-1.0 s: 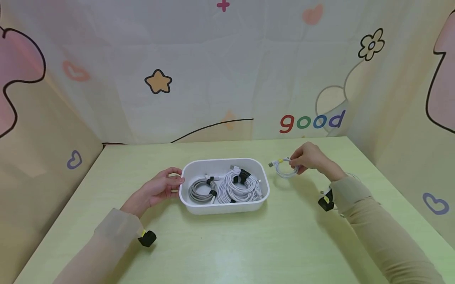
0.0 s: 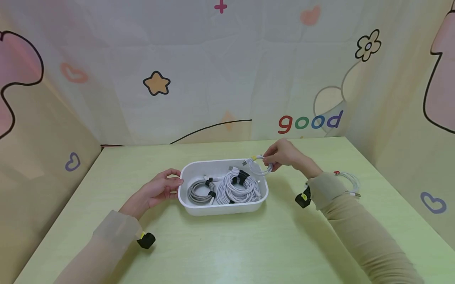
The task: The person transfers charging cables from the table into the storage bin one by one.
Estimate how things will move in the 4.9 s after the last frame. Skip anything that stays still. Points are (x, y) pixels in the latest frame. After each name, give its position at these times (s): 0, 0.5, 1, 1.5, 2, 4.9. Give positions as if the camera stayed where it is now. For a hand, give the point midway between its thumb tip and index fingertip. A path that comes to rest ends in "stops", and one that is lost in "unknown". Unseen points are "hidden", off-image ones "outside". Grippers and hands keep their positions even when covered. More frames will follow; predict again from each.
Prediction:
coiled white cable with yellow tie: (259, 165) (246, 168) (233, 170) (221, 173) (213, 178) (206, 191)
right hand: (263, 159) (251, 161) (238, 163) (227, 166) (219, 170) (345, 175)

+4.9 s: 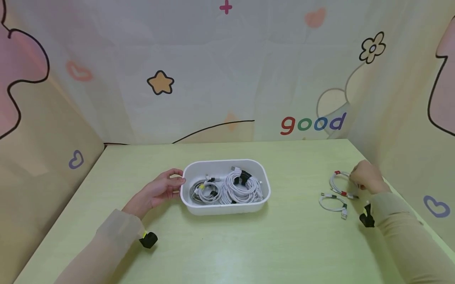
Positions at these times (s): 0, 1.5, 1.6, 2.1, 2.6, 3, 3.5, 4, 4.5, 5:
coiled white cable with red ties: (344, 184) (318, 171) (316, 170) (307, 168) (298, 167) (289, 166) (279, 167) (267, 166) (256, 168) (246, 169)
right hand: (347, 178) (320, 165) (318, 164) (310, 162) (301, 162) (293, 161) (282, 160) (271, 160) (262, 160) (251, 162)

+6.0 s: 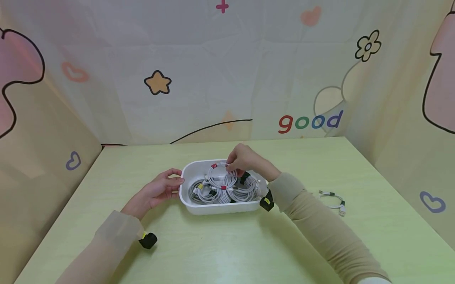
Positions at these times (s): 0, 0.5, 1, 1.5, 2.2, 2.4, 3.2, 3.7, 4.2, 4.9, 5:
coiled white cable with red ties: (222, 177) (209, 193) stops
short white cable with green ties: (331, 201) (331, 201) (331, 201) (331, 201) (331, 201) (331, 200) (319, 193) (311, 188) (301, 182) (287, 175) (284, 173)
right hand: (229, 168) (223, 167) (261, 155) (301, 161) (326, 191) (327, 193) (320, 186) (313, 181) (306, 176) (290, 168) (288, 168)

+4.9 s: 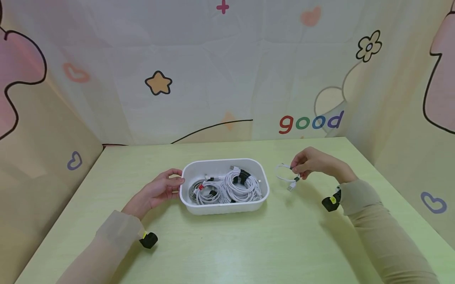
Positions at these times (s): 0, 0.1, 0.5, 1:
short white cable with green ties: (287, 175) (284, 174) (271, 171) (257, 170)
right hand: (291, 169) (288, 168) (277, 167) (264, 166)

